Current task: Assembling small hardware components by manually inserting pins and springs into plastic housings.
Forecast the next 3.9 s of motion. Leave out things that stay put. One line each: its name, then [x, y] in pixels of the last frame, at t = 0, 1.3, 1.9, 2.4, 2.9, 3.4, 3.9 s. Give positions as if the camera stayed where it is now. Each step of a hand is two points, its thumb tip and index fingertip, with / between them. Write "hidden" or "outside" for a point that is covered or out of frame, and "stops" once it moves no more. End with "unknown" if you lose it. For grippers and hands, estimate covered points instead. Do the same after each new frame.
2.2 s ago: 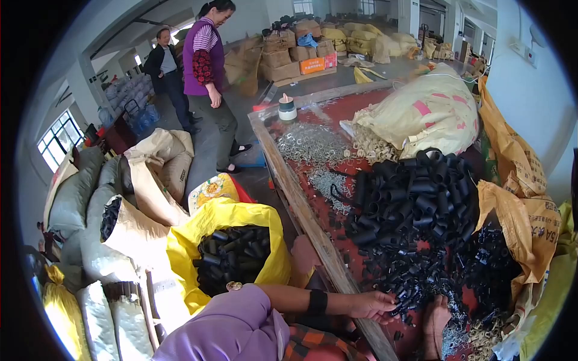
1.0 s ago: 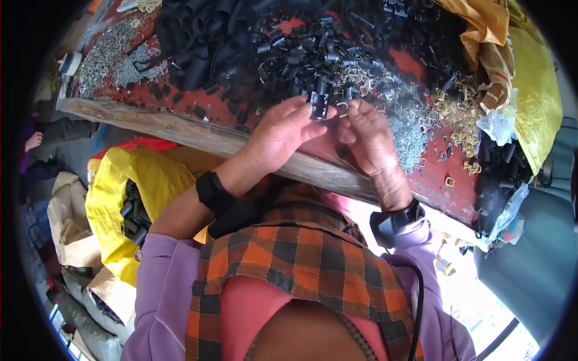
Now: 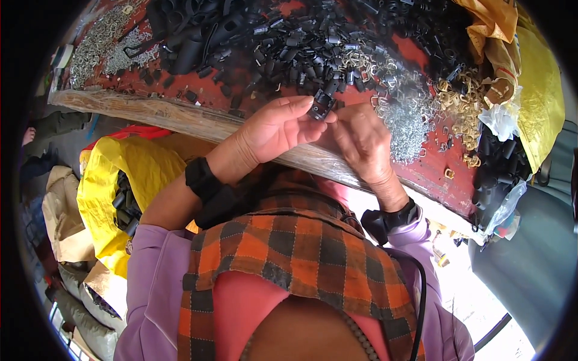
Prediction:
small black plastic core: [322, 104] [318, 110] [325, 117] [353, 112] [341, 103] [336, 105] [338, 121]
left hand: [303, 97]/[327, 104] [298, 106]/[323, 108] [312, 110]/[327, 114] [336, 113]/[348, 119] [332, 100]/[343, 104] [323, 103]/[335, 105] [324, 117]/[334, 122]
right hand: [337, 122]/[340, 114] [335, 125]/[340, 127] [337, 121]/[339, 117] [346, 129]/[358, 123] [453, 160]/[456, 161] [444, 158]/[448, 153] [357, 142]/[365, 113]

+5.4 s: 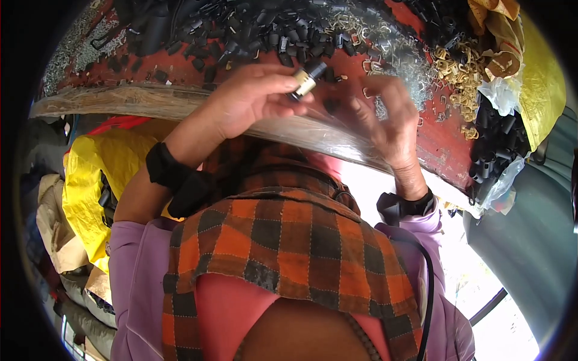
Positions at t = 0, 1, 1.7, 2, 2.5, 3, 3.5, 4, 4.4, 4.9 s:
small black plastic core: [309, 78] [311, 66] [332, 68] [325, 68] [315, 81] [318, 101] [300, 113] [301, 110] [308, 110] [292, 104]
beige plastic clip: [303, 84] [309, 72] [328, 71] [318, 73] [308, 89] [310, 100] [296, 112] hidden hidden hidden
black tubular plastic housing: hidden hidden hidden hidden hidden [369, 114] [329, 121] [327, 115] [329, 116] [321, 116]
left hand: [293, 82]/[308, 86] [300, 74]/[307, 65] [328, 62]/[334, 72] [313, 59]/[321, 71] [302, 78]/[308, 74] [310, 98]/[318, 93] [298, 107]/[303, 105] [304, 102]/[308, 100] [310, 100]/[313, 97] [296, 95]/[299, 76]
right hand: [346, 106]/[359, 81] [317, 87]/[320, 59] [348, 76]/[353, 60] [476, 105]/[481, 103] [476, 123]/[490, 129] [365, 123]/[374, 102] [334, 127]/[331, 103] [332, 126]/[333, 103] [330, 116]/[336, 95] [319, 131]/[311, 80]

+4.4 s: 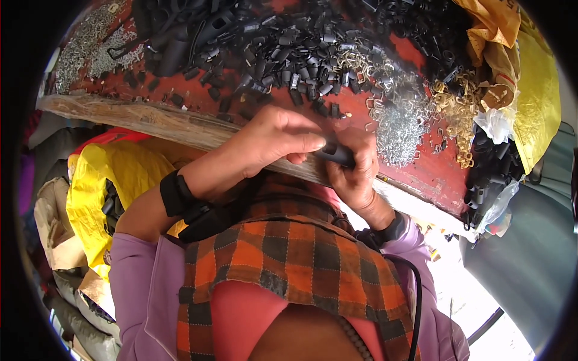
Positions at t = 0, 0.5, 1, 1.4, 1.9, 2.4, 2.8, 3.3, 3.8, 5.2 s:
small black plastic core: [317, 147] [303, 141] hidden hidden hidden hidden hidden hidden hidden hidden
black tubular plastic housing: [335, 153] [328, 153] [335, 169] [340, 158] [96, 195] hidden hidden hidden hidden hidden
left hand: [319, 139]/[321, 134] [308, 134]/[310, 114] [328, 155]/[343, 128] [327, 147]/[336, 127] [84, 185]/[99, 161] [188, 130]/[192, 111] [338, 121]/[330, 111] outside [386, 0]/outside [348, 34]/[352, 31]
right hand: [335, 152]/[342, 134] [325, 166]/[322, 122] [313, 184]/[314, 127] [311, 171]/[322, 128] [368, 107]/[374, 97] [373, 99]/[370, 98] [375, 97]/[375, 94] [386, 91]/[388, 88] [379, 98]/[381, 95] [383, 99]/[387, 97]

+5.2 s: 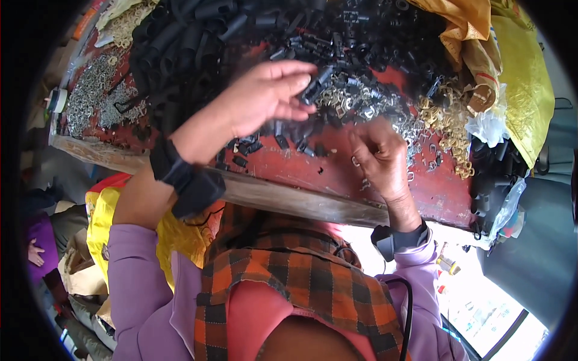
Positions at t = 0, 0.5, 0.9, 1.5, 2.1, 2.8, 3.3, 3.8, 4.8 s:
small black plastic core: [315, 87] [316, 151] [321, 159] [315, 164] [298, 152] [287, 151] [290, 148] [294, 137] [291, 132]
silver U-shaped metal clip: hidden hidden hidden hidden hidden hidden [330, 115] [312, 145] [308, 143]
left hand: [307, 84]/[314, 78] [307, 145]/[317, 146] [316, 167]/[318, 162] [310, 166]/[314, 163] [286, 150]/[300, 152] [273, 152]/[287, 151] [276, 147]/[289, 146] [275, 143]/[290, 134] [276, 139]/[289, 126]
right hand: [353, 137]/[357, 135] [322, 165]/[324, 159] [325, 174]/[323, 167] [316, 173]/[318, 169] [335, 102]/[337, 96] [329, 107]/[331, 98] [335, 115]/[334, 117] [320, 141]/[316, 141] [316, 147]/[317, 144]

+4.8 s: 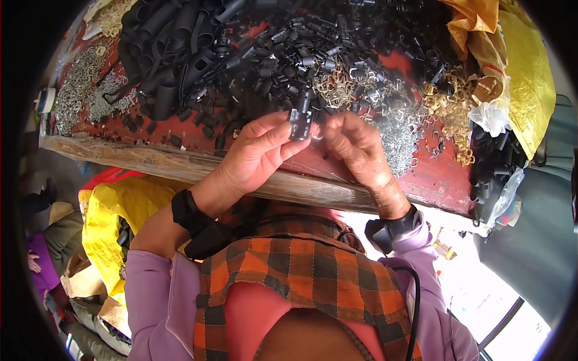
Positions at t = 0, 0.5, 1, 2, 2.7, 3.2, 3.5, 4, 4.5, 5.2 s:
small black plastic core: [301, 120] [308, 143] [325, 141] [313, 160] [303, 187] [307, 188] [317, 205] [325, 159] [313, 136] [284, 134]
silver U-shaped metal clip: [318, 132] [315, 152] hidden hidden hidden hidden hidden hidden hidden hidden
beige plastic clip: hidden hidden hidden hidden hidden [333, 196] [318, 216] [326, 158] [310, 139] [282, 137]
left hand: [285, 127]/[298, 113] [292, 139]/[308, 135] [313, 143]/[324, 137] [302, 174]/[309, 166] [290, 202]/[305, 177] [295, 197]/[306, 178] [305, 207]/[314, 189] [312, 157]/[322, 151] [299, 133]/[310, 136] [272, 131]/[285, 131]
right hand: [326, 135]/[326, 133] [318, 147]/[321, 142] [341, 152]/[348, 140] [391, 148]/[393, 166] [321, 192]/[319, 183] [340, 196]/[346, 196] [324, 214]/[330, 212] [338, 156]/[337, 156] [395, 161]/[399, 157] [359, 141]/[356, 130]

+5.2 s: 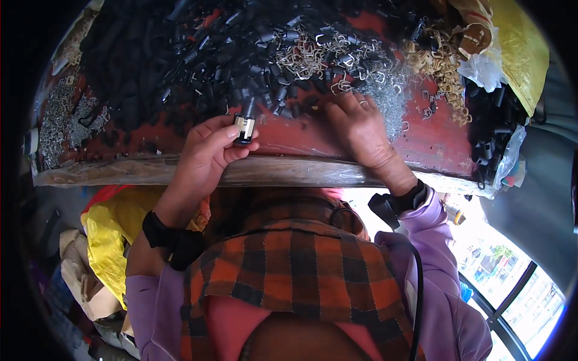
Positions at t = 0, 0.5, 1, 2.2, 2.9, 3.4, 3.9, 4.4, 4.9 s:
small black plastic core: [245, 125] [259, 127] [278, 131] [321, 116] [319, 136] [295, 170] [294, 177] [274, 191] hidden
beige plastic clip: [244, 128] [258, 131] [277, 136] [319, 121] [314, 141] [294, 168] [285, 181] [277, 194] hidden
black tubular plastic housing: hidden hidden hidden hidden [429, 130] [328, 172] [323, 183] [306, 196] [292, 212]
left hand: [231, 124]/[247, 121] [247, 130]/[259, 123] [267, 133]/[277, 127] [314, 112]/[322, 109] [309, 131]/[312, 120] [294, 167]/[298, 160] [299, 167]/[305, 158] [300, 153]/[318, 169] [307, 172]/[325, 173]
right hand: [335, 117]/[328, 105] [315, 120]/[310, 109] [305, 133]/[302, 121] [428, 114]/[438, 104] [421, 140]/[434, 124] [320, 186]/[320, 155] [309, 193]/[311, 167] [300, 204]/[300, 176] [287, 214]/[285, 189]

